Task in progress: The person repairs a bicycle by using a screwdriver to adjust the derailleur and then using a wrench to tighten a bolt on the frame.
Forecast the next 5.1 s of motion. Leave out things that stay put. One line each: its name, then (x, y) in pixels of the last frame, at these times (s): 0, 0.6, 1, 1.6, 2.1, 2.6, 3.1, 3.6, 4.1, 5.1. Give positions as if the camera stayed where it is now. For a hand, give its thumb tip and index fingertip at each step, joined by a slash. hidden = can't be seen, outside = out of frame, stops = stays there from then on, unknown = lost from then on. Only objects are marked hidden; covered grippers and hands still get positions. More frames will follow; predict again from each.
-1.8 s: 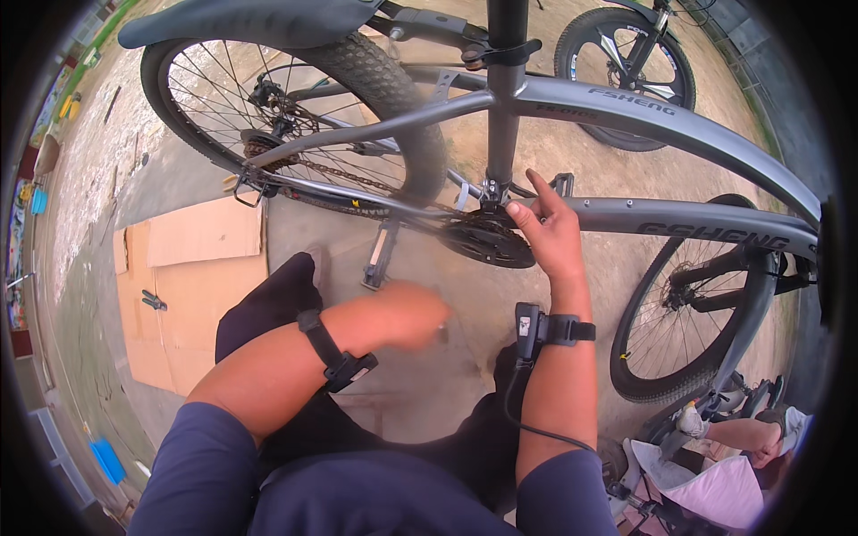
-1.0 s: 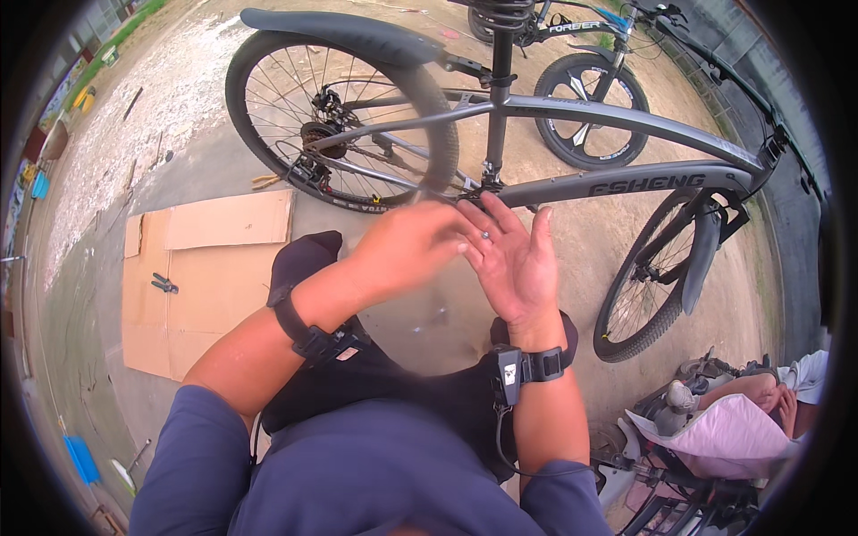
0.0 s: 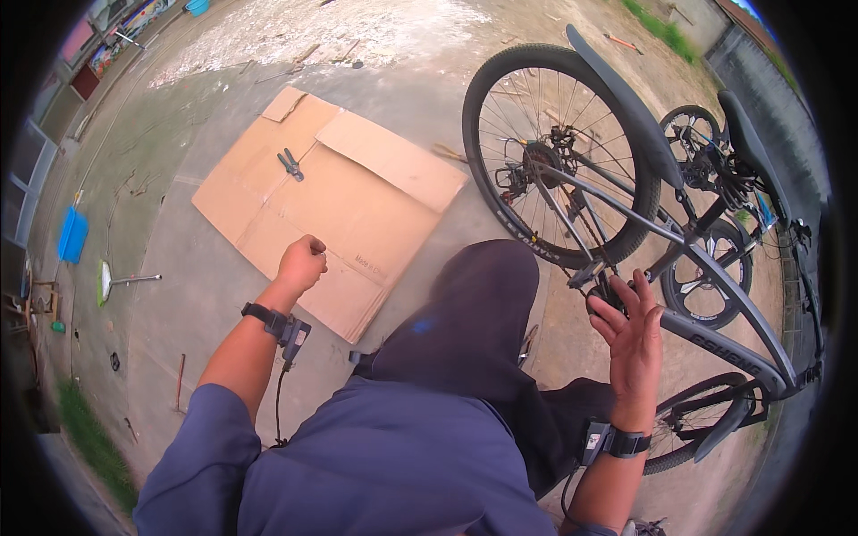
green and yellow screwdriver: hidden (521, 144) (521, 144) (521, 144) (521, 144) (521, 144) (521, 144) (521, 144) (524, 128) (374, 12)
left hand: (323, 259)/(322, 251) (368, 229)/(358, 224) (316, 240)/(306, 249) (221, 156)/(221, 176) outside outside outside/(458, 1) (449, 22)/(446, 24) (471, 19)/(468, 22) (492, 4)/(492, 12)
right hand: (665, 307)/(636, 272) (645, 207)/(609, 172) outside unknown

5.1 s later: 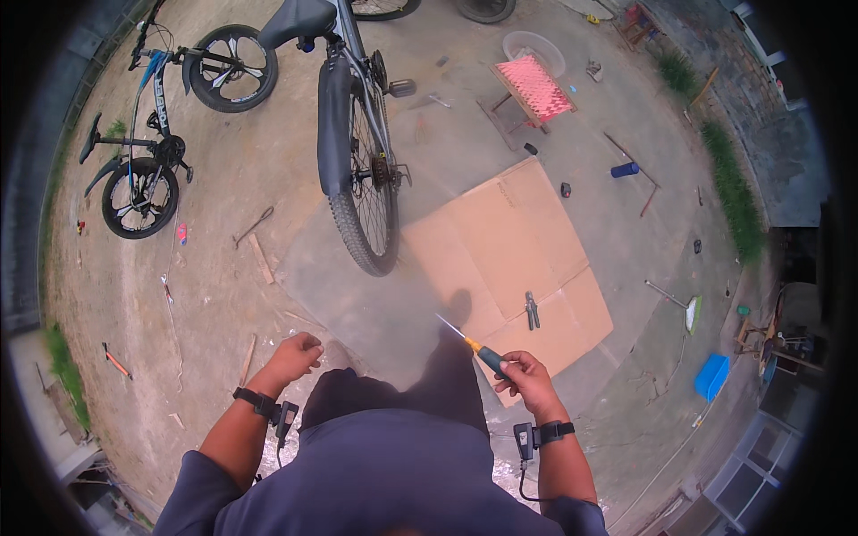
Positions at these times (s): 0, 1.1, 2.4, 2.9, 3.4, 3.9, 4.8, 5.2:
green and yellow screwdriver: (476, 347) (562, 97) (421, 20) (409, 50) (434, 60) (392, 83) stops
left hand: (320, 349)/(319, 347) (441, 143)/(432, 151) (426, 64)/(425, 75) (412, 63)/(411, 66) (425, 62)/(427, 61) (374, 75)/(383, 77) stops
right hand: (503, 363)/(503, 359) (602, 102)/(587, 103) outside/(419, 8) (398, 33)/(400, 42) (441, 43)/(436, 57) (374, 67)/(359, 63) (367, 74)/(359, 72) (366, 72)/(359, 71)

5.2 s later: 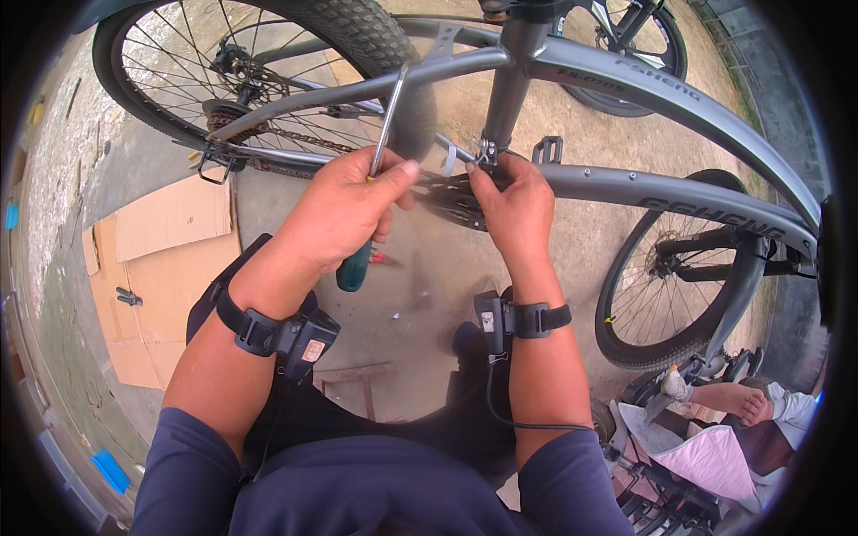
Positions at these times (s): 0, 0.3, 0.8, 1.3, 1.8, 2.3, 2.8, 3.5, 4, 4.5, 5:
green and yellow screwdriver: (371, 185) (373, 188) (364, 186) (360, 179) (383, 204) (429, 234) (441, 225) (435, 227) (431, 230) stops
left hand: (413, 167)/(408, 183) (414, 169)/(411, 185) (406, 165)/(405, 177) (405, 160)/(401, 169) (421, 193)/(422, 201) (446, 210)/(451, 208) (453, 198)/(462, 201) (448, 202)/(458, 202) (444, 202)/(457, 201) (442, 207)/(453, 200) (443, 208)/(446, 203)
right hand: (476, 172)/(495, 165) (474, 171)/(494, 165) (478, 169)/(493, 165) (476, 168)/(491, 166) (473, 167)/(497, 162) (481, 169)/(529, 148) (484, 175)/(526, 141) (482, 175)/(518, 138) stops

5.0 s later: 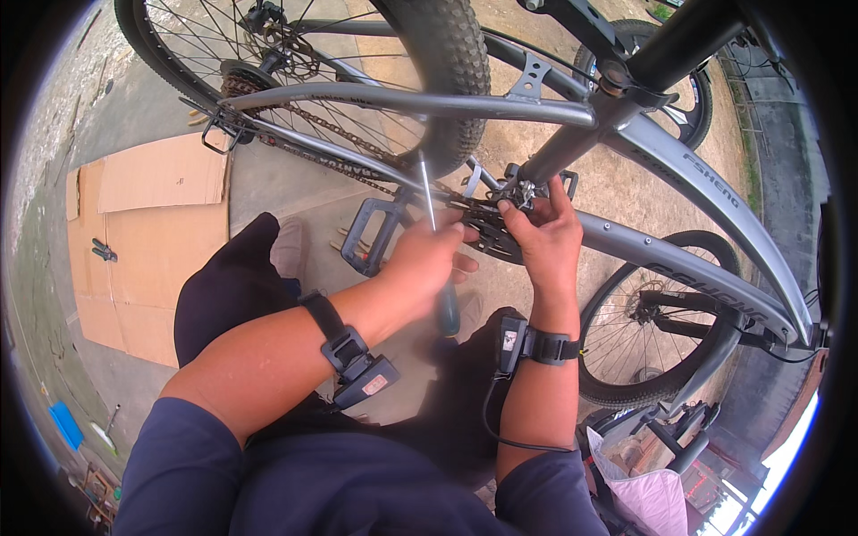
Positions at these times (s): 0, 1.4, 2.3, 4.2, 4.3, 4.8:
green and yellow screwdriver: (437, 248) (432, 251) (430, 262) (422, 257) stops
black and silver front derailleur: (520, 194) hidden (521, 193) (518, 176) stops
left hand: (458, 229)/(458, 221) (455, 230)/(460, 224) (453, 247)/(455, 243) (452, 241)/(455, 235) stops

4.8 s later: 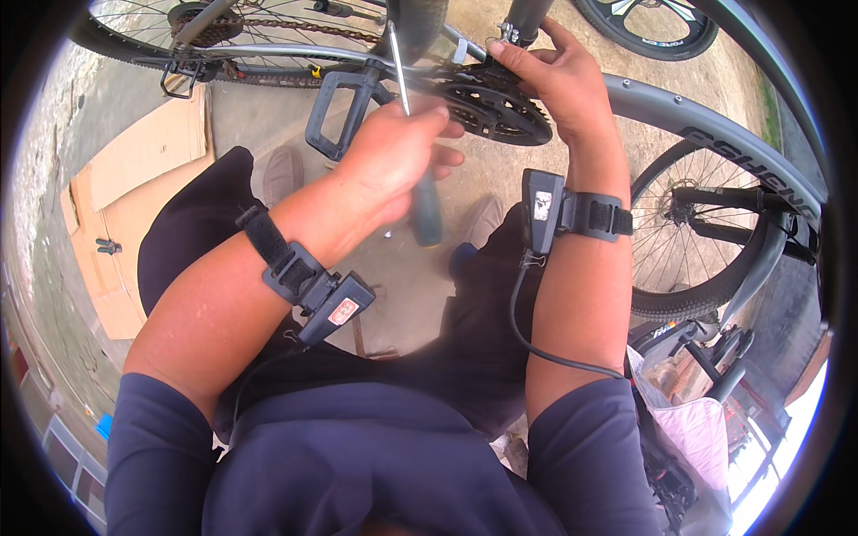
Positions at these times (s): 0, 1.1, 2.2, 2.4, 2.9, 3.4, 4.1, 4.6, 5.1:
green and yellow screwdriver: (413, 139) (445, 53) stops
black and silver front derailleur: (507, 38) (485, 38) (486, 38) (486, 39) (493, 40) (495, 42) (492, 43) (487, 45) (484, 46)
left hand: (446, 110)/(450, 109) (511, 50)/(492, 39) (512, 52)/(497, 42) (513, 58)/(496, 41) (514, 62)/(494, 38) (517, 62)/(497, 38) (520, 60)/(493, 35) (516, 66)/(487, 38) (511, 66)/(485, 36)
right hand: (492, 52)/(528, 26) (488, 68)/(520, 27) (508, 42)/(514, 24) (507, 46)/(514, 27) (523, 39)/(515, 26) (519, 23)/(512, 26) (516, 19)/(515, 31) (522, 20)/(513, 36) (525, 20)/(515, 38)

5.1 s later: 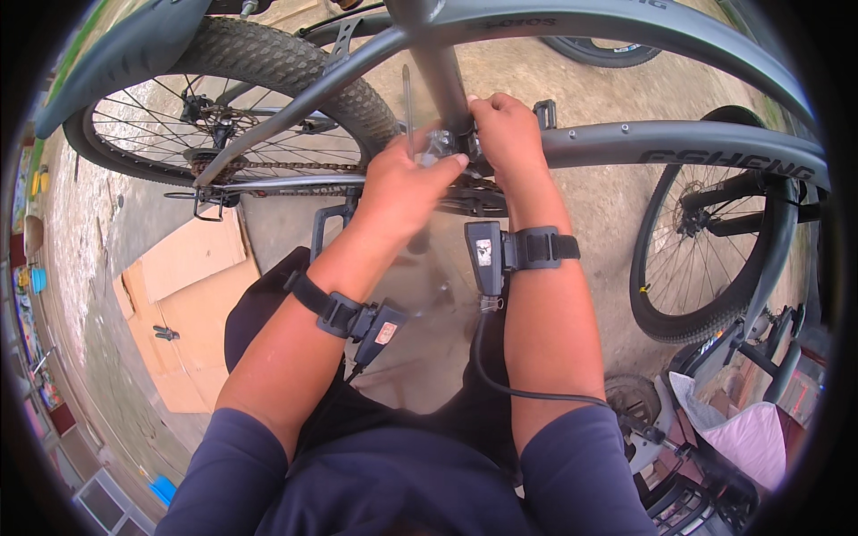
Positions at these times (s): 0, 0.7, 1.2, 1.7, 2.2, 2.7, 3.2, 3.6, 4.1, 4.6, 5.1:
green and yellow screwdriver: (412, 161) (407, 165) (389, 189) (436, 200) (610, 131) (627, 246) (500, 175) (489, 164) (488, 157) stops
left hand: (464, 157)/(442, 129) (463, 146)/(443, 127) (391, 139)/(412, 148) (330, 130)/(404, 135) (273, 118)/(328, 112) (375, 155)/(382, 143) (413, 177)/(419, 160) (416, 178)/(425, 167) (411, 176)/(421, 168) (419, 177)/(426, 165) (422, 179)/(422, 165)
right hand: (473, 99)/(474, 117) (513, 110)/(503, 124) (470, 233)/(479, 219) (507, 261)/(485, 232) (679, 207)/(633, 166) (701, 189)/(653, 183) (482, 192)/(493, 161) (466, 177)/(477, 152) stops

